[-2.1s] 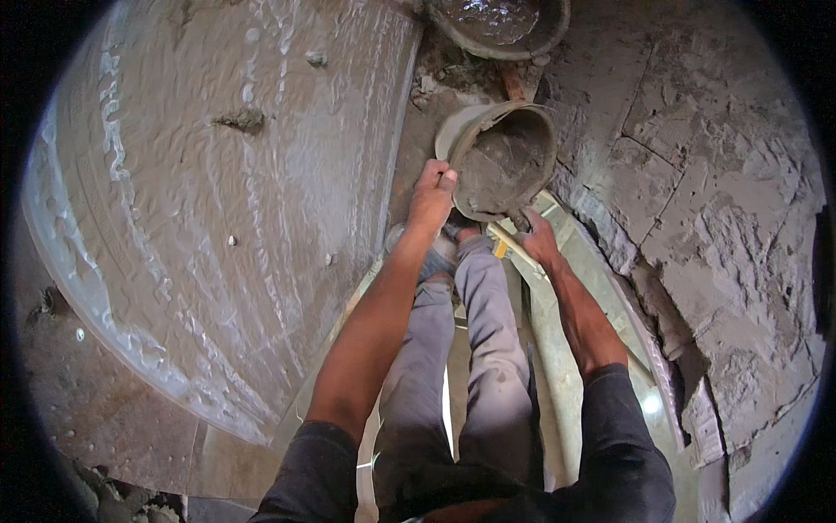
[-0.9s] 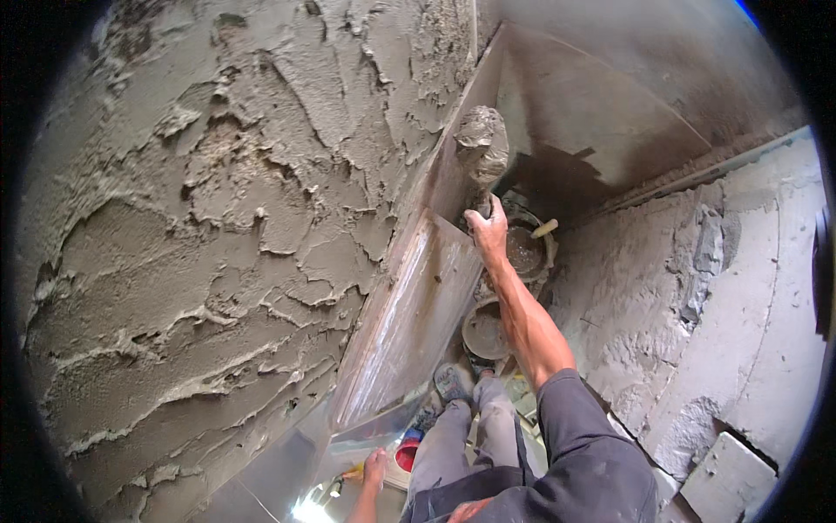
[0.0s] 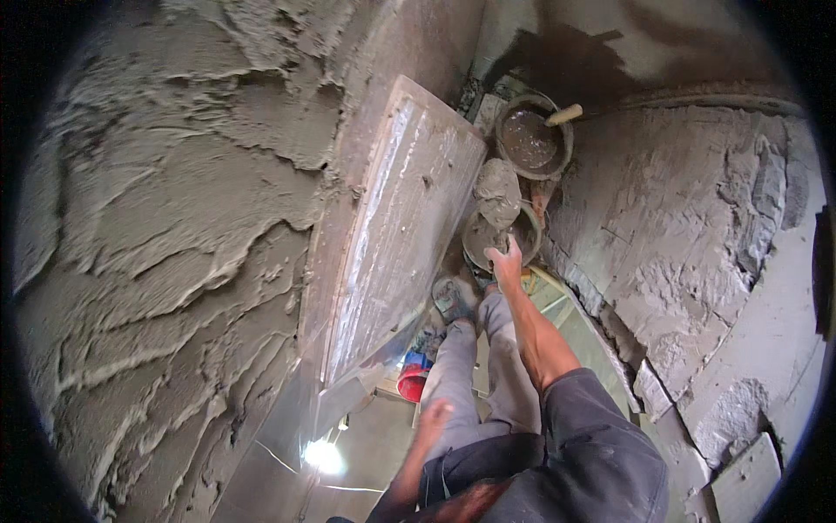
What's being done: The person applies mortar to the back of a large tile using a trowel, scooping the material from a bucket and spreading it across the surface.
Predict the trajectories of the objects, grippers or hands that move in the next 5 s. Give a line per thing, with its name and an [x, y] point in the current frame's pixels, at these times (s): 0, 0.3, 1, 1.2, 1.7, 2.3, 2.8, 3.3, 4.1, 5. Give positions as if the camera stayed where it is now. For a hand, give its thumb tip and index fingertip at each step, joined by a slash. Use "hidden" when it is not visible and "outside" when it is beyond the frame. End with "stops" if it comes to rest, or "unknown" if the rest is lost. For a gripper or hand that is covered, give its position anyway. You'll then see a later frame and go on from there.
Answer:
mortar trowel: [499, 203] [521, 204] [548, 188] [543, 185] [527, 171] [555, 177] [529, 185] [547, 195] [532, 179] [485, 163]
left hand: [446, 407]/[446, 401] [474, 282]/[470, 270] [454, 201]/[451, 198] [474, 244]/[476, 236] [442, 243]/[423, 224] [450, 276]/[439, 260] [443, 269]/[437, 253] [465, 213]/[463, 214] [464, 221]/[460, 206] [424, 291]/[425, 281]
right hand: [489, 248]/[497, 234] [508, 251]/[512, 242] [531, 232]/[536, 225] [526, 231]/[532, 218] [511, 219]/[514, 204] [536, 226]/[545, 211] [517, 234]/[521, 217] [527, 241]/[531, 226] [517, 232]/[520, 216] [487, 207]/[490, 194]

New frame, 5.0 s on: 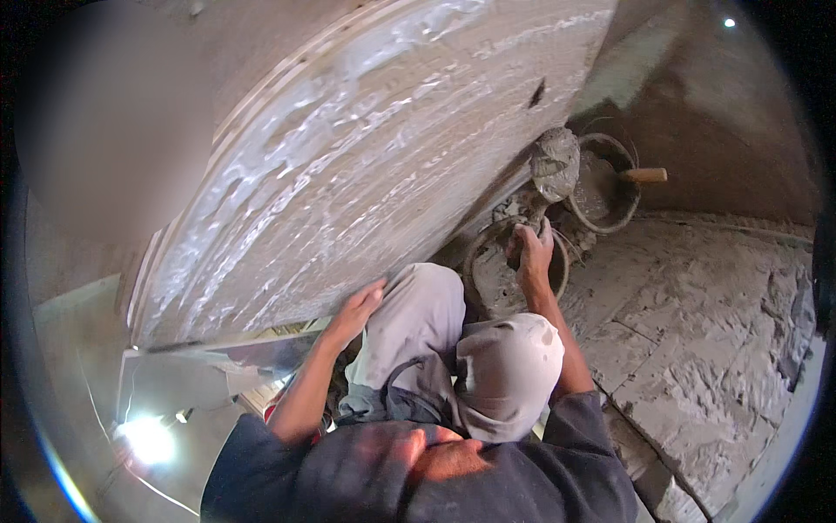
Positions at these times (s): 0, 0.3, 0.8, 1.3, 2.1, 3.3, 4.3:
mortar trowel: [553, 174] [562, 154] [562, 63] [541, 257] [567, 272] [504, 274] [543, 207]
light gray mortar bucket: [509, 268] [509, 268] [509, 268] [509, 268] [552, 276] [555, 270] [565, 282]
left hand: [379, 293]/[383, 284] [299, 333]/[307, 326] [256, 338]/[241, 322] [332, 338]/[329, 327] [551, 233]/[555, 234] [542, 219]/[548, 222] [499, 251]/[507, 260]
right hand: [524, 227]/[533, 216] [520, 197]/[540, 187] [509, 148]/[541, 124] [533, 313]/[551, 292] [585, 310]/[590, 294] [494, 319]/[505, 305] [516, 258]/[518, 254]

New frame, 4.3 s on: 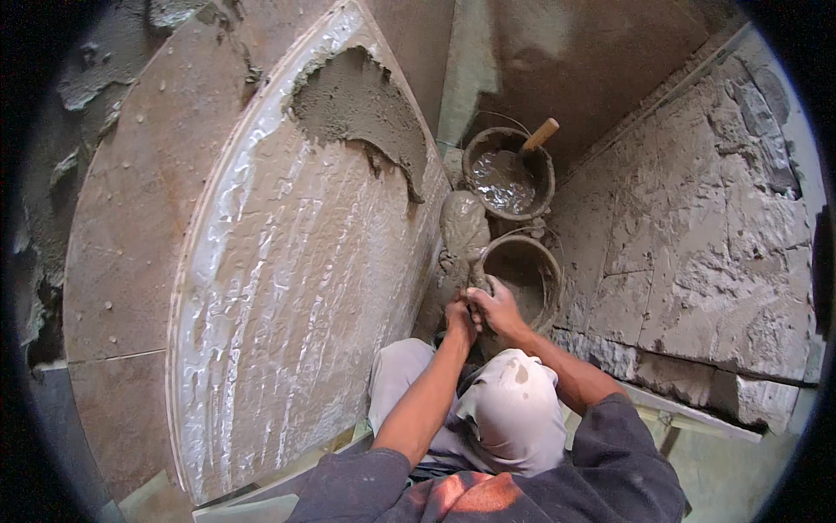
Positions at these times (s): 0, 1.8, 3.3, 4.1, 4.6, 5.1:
mortar trowel: [466, 233] [466, 246] [367, 149] [387, 90] [346, 274] [373, 217]
right hand: [471, 290]/[474, 285] [459, 293]/[461, 281] [378, 265]/[398, 207] [420, 170]/[425, 118] [413, 299]/[395, 265] [405, 301]/[403, 258]

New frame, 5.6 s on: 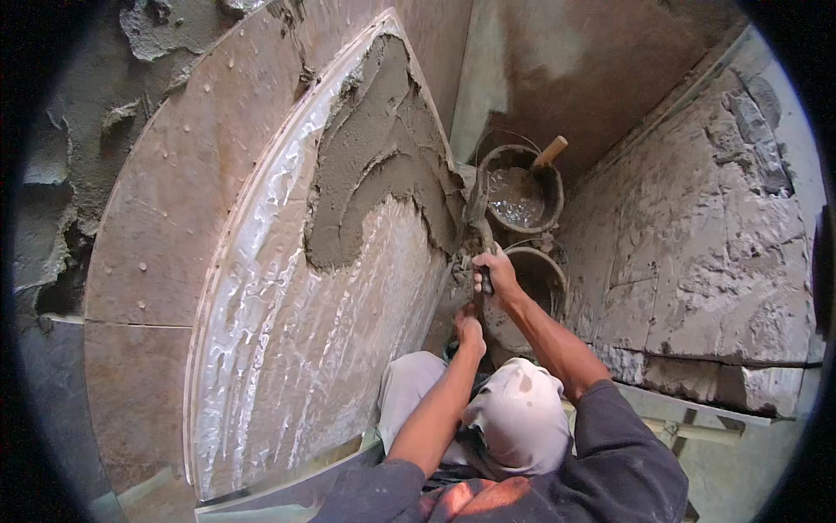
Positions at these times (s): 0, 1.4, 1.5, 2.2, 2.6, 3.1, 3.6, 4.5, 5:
mortar trowel: [478, 216] [549, 309] [548, 303] [550, 310] [544, 333] [539, 337] [523, 328] [524, 307] [517, 306]
light gray mortar bucket: [525, 294] [536, 294] [537, 294] [537, 295] [541, 305] [540, 305] [536, 307] [515, 282] [507, 273]
left hand: [469, 306]/[474, 301] [501, 286]/[508, 279] [501, 287]/[507, 280] [508, 289]/[511, 283] [501, 290]/[502, 283] [498, 286]/[503, 281] [508, 289]/[514, 285] [491, 271]/[497, 267] [482, 263]/[488, 258]
right hand: [476, 259]/[478, 245] [573, 341]/[580, 335] [570, 335]/[576, 334] [569, 342]/[577, 334] [553, 353]/[553, 361] [553, 364]/[545, 372] [539, 347]/[547, 346] [547, 330]/[550, 335] [526, 355]/[525, 351]

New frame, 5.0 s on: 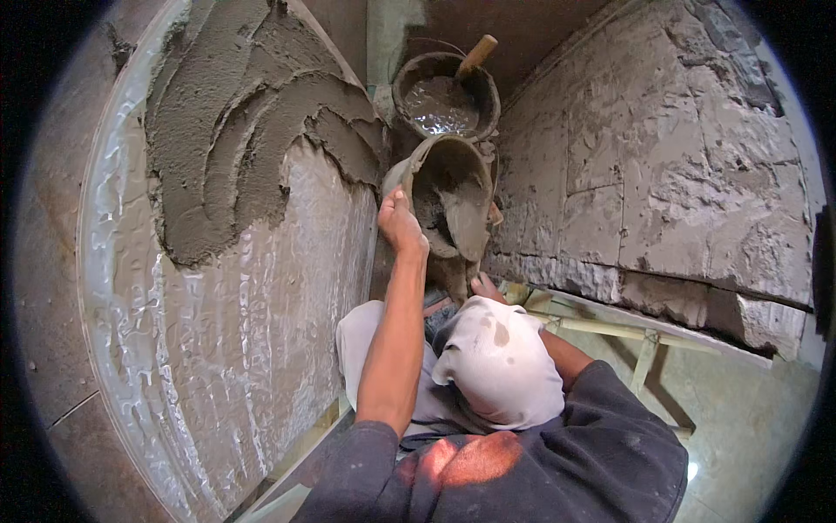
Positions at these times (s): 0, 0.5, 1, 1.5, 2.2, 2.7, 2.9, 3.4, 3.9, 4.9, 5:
mortar trowel: [465, 225] [511, 251] [503, 256] [483, 219] [479, 237] [459, 235] [458, 224] [498, 220] [401, 267] [331, 212] [285, 224]
light gray mortar bucket: [441, 196] [449, 195] [454, 197] [461, 197] [463, 207] [461, 204] [460, 194] [476, 208] stops
left hand: [412, 187]/[419, 180] [410, 193]/[415, 186] [417, 193]/[424, 186] [434, 193]/[438, 187] [438, 198]/[442, 193] [432, 198]/[439, 193] [414, 196]/[421, 190] [415, 233]/[418, 228] [412, 465]/[398, 453] [421, 493]/[405, 477] [420, 495]/[403, 478]
right hand: [486, 279]/[484, 272] [525, 304]/[533, 290] [540, 293]/[544, 286] [525, 235]/[526, 224] [491, 253]/[495, 247] [480, 269]/[479, 276] [483, 270]/[483, 276] [522, 269]/[516, 274] [443, 304]/[446, 287] [330, 293]/[350, 276] [305, 316]/[324, 292]

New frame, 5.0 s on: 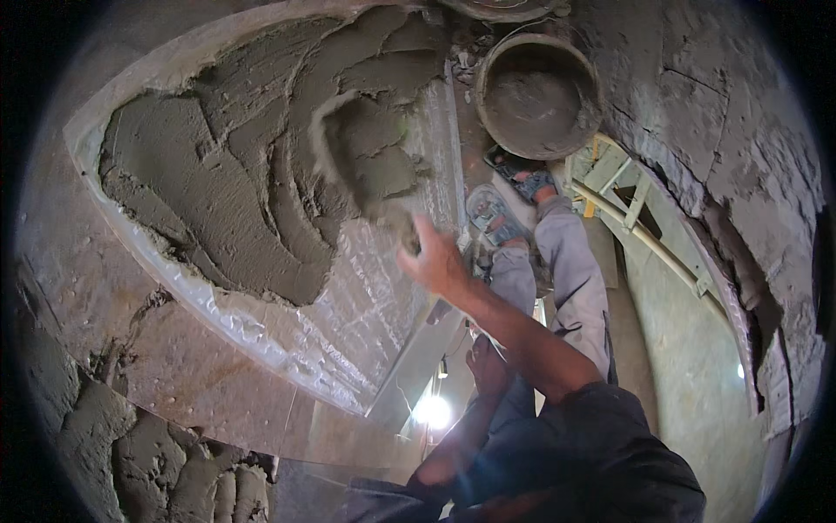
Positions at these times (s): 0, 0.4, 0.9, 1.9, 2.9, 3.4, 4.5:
mortar trowel: [353, 177] [456, 190] [383, 261] [450, 114] [452, 210] [396, 178] [353, 287]
right hand: [400, 251]/[409, 220] [451, 253]/[462, 228] [429, 310]/[438, 271] [447, 165]/[457, 147] [457, 259]/[468, 231] [420, 254]/[434, 221] [429, 301]/[418, 268]

